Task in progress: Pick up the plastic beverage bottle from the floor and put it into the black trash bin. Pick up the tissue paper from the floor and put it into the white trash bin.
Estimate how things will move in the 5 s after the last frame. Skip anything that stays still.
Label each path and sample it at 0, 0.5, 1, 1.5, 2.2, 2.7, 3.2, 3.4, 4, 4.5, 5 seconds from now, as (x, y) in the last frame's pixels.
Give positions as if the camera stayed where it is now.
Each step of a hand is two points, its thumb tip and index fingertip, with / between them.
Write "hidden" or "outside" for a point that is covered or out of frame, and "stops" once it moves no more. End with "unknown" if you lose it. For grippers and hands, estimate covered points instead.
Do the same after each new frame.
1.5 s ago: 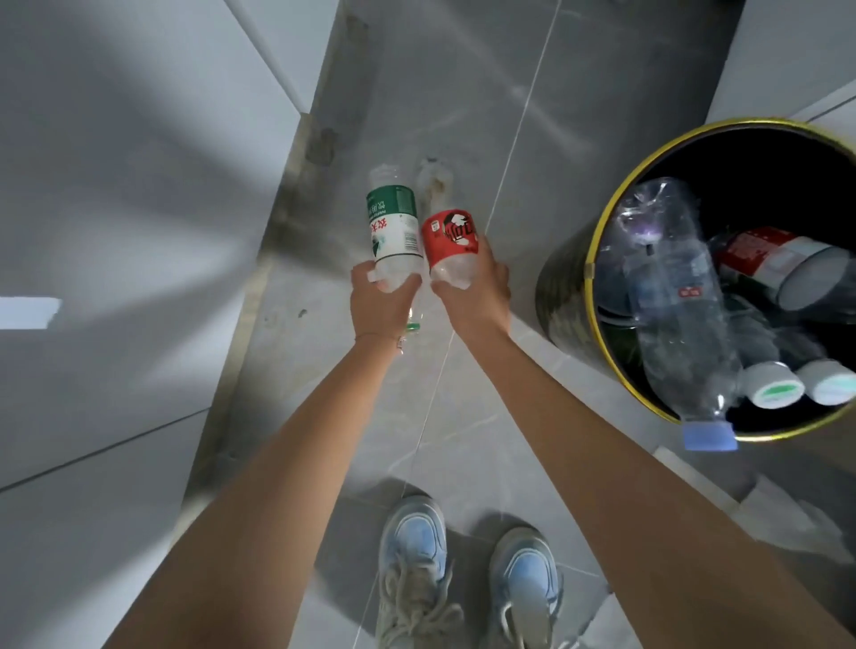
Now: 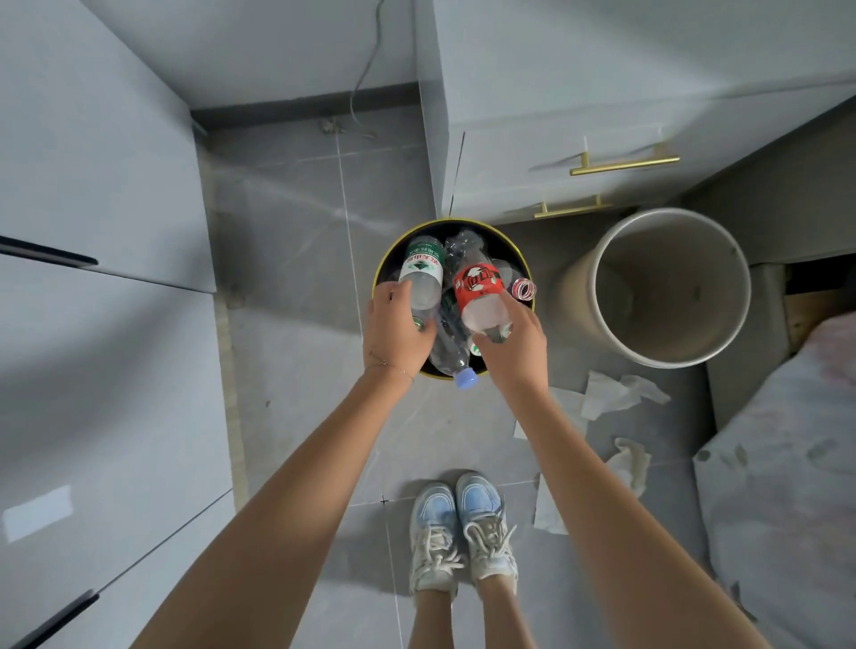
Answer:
red-label plastic bottle: (479, 288) (470, 296) (469, 304) stops
large white tissue: (564, 411) (564, 411) (564, 411) (564, 411) (564, 411) (557, 410) (551, 378) (549, 373) (610, 285) (612, 312) (612, 312)
folded white tissue: (609, 395) (609, 395) (609, 395) (609, 395) (609, 395) (601, 398) (609, 403) (617, 398) (703, 320) (727, 348) hidden
left hand: (428, 318)/(410, 287) (443, 333)/(415, 289) (493, 423)/(464, 347) (649, 522)/(591, 458) (568, 444)/(553, 404) (560, 415)/(550, 399) (556, 388)/(558, 375) (556, 379)/(563, 379) (645, 325)/(652, 309) (693, 365)/(682, 333) (609, 515)/(598, 469)
right hand: (482, 333)/(501, 289) (468, 342)/(496, 298) (539, 441)/(571, 367) (764, 505)/(787, 433) (634, 436)/(634, 399) (604, 407)/(605, 386) (604, 384)/(614, 392) (611, 379)/(606, 382) (724, 310)/(716, 294) (746, 374)/(756, 331) (700, 514)/(721, 470)

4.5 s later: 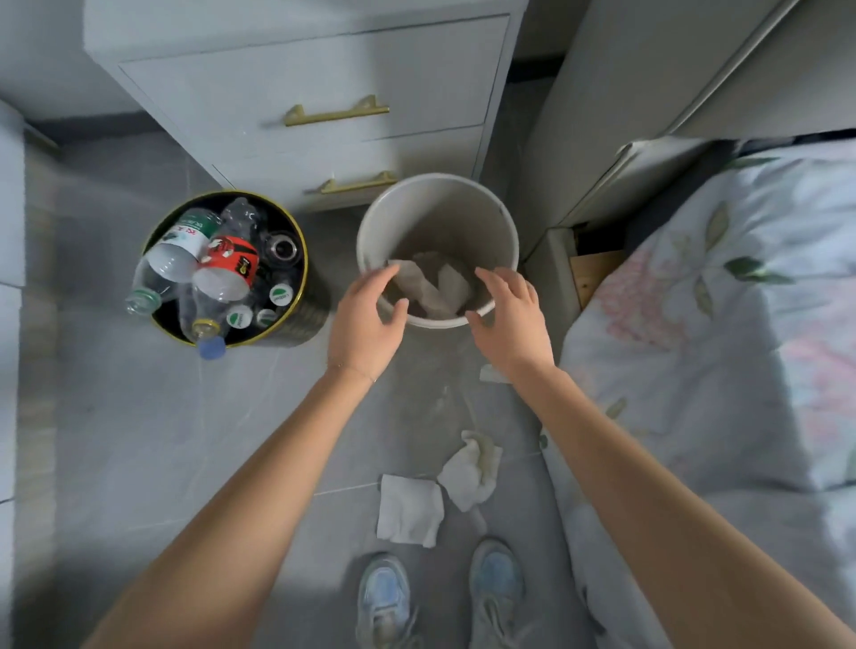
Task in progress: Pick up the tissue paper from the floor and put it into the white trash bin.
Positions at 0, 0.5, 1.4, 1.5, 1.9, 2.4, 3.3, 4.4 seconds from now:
square white tissue: (409, 510) (409, 510) (423, 498) (420, 493) (404, 420) (390, 284) (413, 257) hidden
stained crumpled tissue: (471, 471) (471, 471) (472, 472) (477, 479) (486, 425) (475, 283) (441, 269) hidden
small tissue scrap: (492, 373) (492, 373) (492, 373) (492, 373) (492, 373) (492, 373) (492, 373) (461, 371)
left hand: (404, 299)/(399, 270) (405, 499)/(393, 446) (402, 509)/(400, 498) (395, 510)/(395, 509) (381, 436)/(379, 441) (376, 300)/(374, 297) (400, 309)/(386, 274) (404, 390)/(393, 359)
right hand: (473, 311)/(482, 267) (494, 488)/(519, 439) (483, 491)/(486, 482) (486, 494)/(482, 484) (505, 448)/(500, 429) (498, 302)/(494, 296) (453, 292)/(465, 255) (463, 372)/(461, 372)

